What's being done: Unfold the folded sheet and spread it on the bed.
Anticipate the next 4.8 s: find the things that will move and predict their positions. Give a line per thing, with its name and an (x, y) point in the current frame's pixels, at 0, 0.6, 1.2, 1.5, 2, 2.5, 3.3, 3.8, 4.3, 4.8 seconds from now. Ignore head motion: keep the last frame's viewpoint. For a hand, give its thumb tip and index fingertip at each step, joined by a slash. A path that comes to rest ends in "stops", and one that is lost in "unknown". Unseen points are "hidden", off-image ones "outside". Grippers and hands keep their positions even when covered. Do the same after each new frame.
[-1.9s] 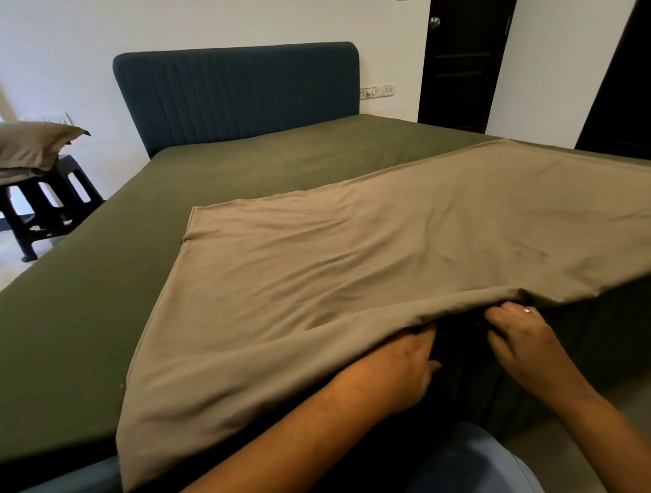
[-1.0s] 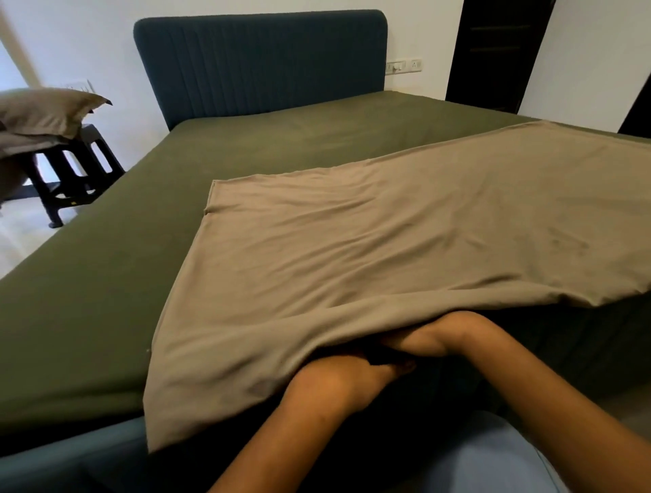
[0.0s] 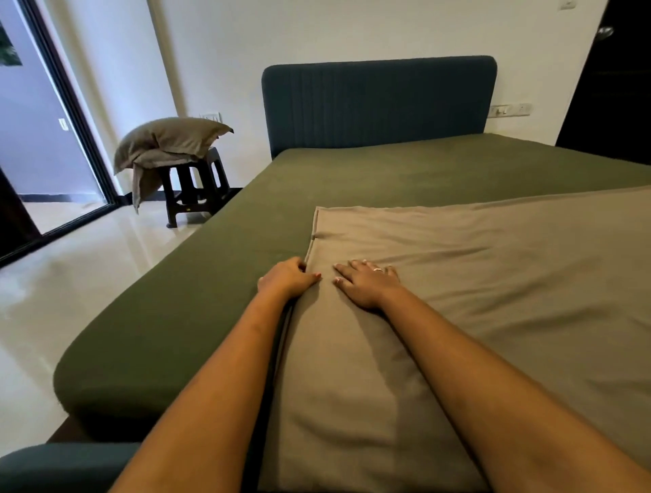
folded beige sheet: (519, 285) (467, 260) (457, 256) (443, 254) (459, 256) (508, 277) (594, 287) (573, 291) stops
left hand: (322, 273)/(308, 271) (346, 222)/(332, 229) (326, 219)/(317, 201) (321, 219)/(312, 216) (298, 249)/(305, 238) (270, 291)/(285, 284) (436, 293)/(422, 286) (596, 356)/(552, 313) (640, 392)/(582, 327) outside
right hand: (334, 276)/(336, 263) (325, 250)/(325, 237) (332, 231)/(338, 221) (325, 219)/(331, 214) (305, 250)/(306, 238) (290, 284)/(294, 271) (450, 316)/(449, 299) outside outside (627, 332)/(639, 320)

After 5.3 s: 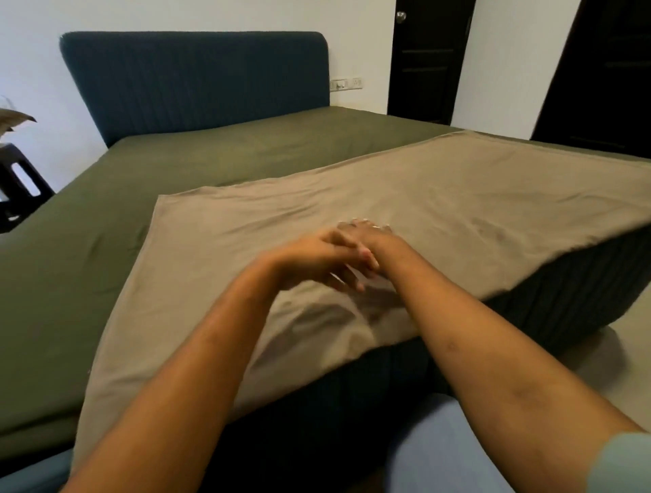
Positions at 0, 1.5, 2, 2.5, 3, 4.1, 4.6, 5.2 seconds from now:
folded beige sheet: (387, 213) (379, 185) (334, 191) (307, 216) (266, 171) (302, 184) (338, 189) (344, 213)
left hand: (369, 260)/(376, 268) (147, 242)/(133, 252) (175, 220)/(153, 225) (188, 216)/(181, 205) (142, 132)/(137, 109) (160, 302)/(149, 274) unknown
right hand: (334, 240)/(340, 229) (259, 205)/(259, 212) (248, 195)/(242, 194) (233, 203)/(234, 192) (216, 132)/(209, 125) (119, 255)/(130, 239) (173, 232)/(183, 227) (299, 178)/(293, 179)

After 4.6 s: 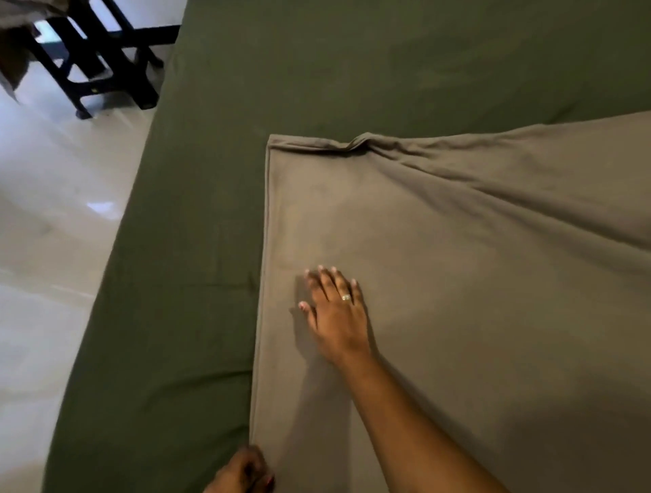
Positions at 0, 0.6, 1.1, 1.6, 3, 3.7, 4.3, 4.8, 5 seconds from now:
folded beige sheet: (539, 325) (498, 302) (485, 287) (491, 270) (480, 276) (479, 272) (486, 243) (520, 224) (529, 214)
right hand: (302, 302)/(307, 272) (461, 192)/(449, 184) (492, 148)/(493, 124) (495, 119)/(491, 116) (578, 140)/(580, 110) (594, 115)/(596, 113) outside outside outside

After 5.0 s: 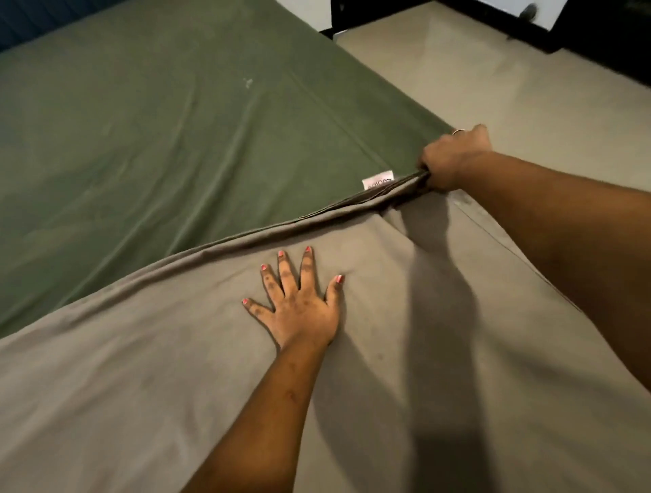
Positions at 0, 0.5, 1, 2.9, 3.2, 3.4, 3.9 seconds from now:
folded beige sheet: (178, 417) (186, 423) outside hidden outside outside (289, 436)
left hand: (334, 274)/(303, 247) (433, 291)/(395, 252) (573, 460)/(513, 372) unknown
right hand: (426, 177)/(430, 163) (472, 209)/(476, 162) outside unknown

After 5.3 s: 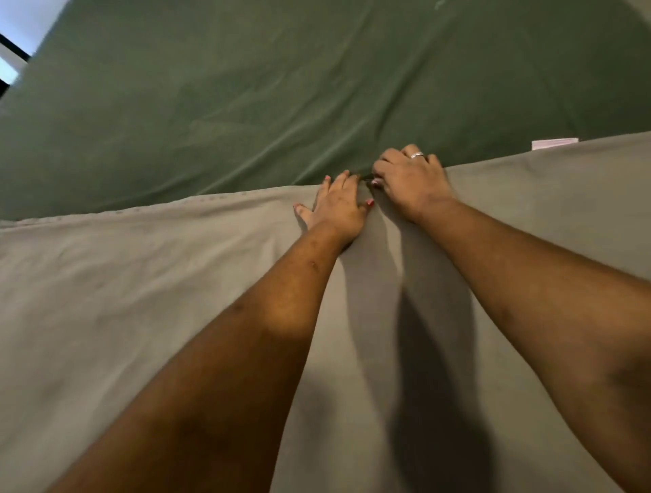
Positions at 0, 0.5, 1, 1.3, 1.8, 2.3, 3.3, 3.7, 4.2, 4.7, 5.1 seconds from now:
folded beige sheet: (331, 391) (338, 379) (344, 381) (355, 377) (399, 353) (410, 379) (410, 379) (410, 379) (410, 379) (346, 440) (354, 487)
left hand: (370, 197)/(357, 174) (374, 175)/(374, 175) (402, 178)/(384, 174) (472, 177)/(450, 150) outside outside outside outside unknown
right hand: (375, 177)/(379, 173) (385, 178)/(384, 172) (427, 165)/(436, 159) (610, 120)/(610, 103) outside outside outside outside outside outside outside

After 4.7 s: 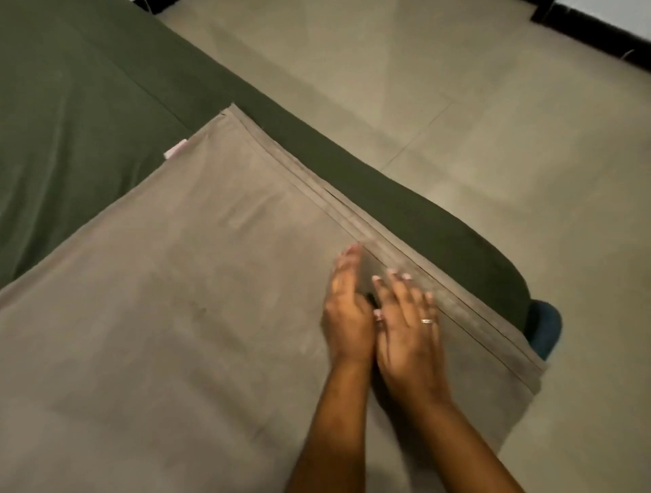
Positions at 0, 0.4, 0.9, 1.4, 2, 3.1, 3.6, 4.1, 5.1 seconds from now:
folded beige sheet: (112, 417) (112, 435) (115, 482) (176, 396) (200, 389) (149, 383) (117, 412) (115, 410) (183, 386)
left hand: (354, 281)/(350, 246) (401, 322)/(378, 284) (165, 359)/(145, 337) (82, 326)/(65, 307) (63, 282)/(43, 269) outside outside outside outside
right hand: (380, 311)/(380, 278) (526, 335)/(536, 303) (192, 376)/(200, 346) (77, 314)/(67, 284) (96, 247)/(86, 222) outside outside outside outside

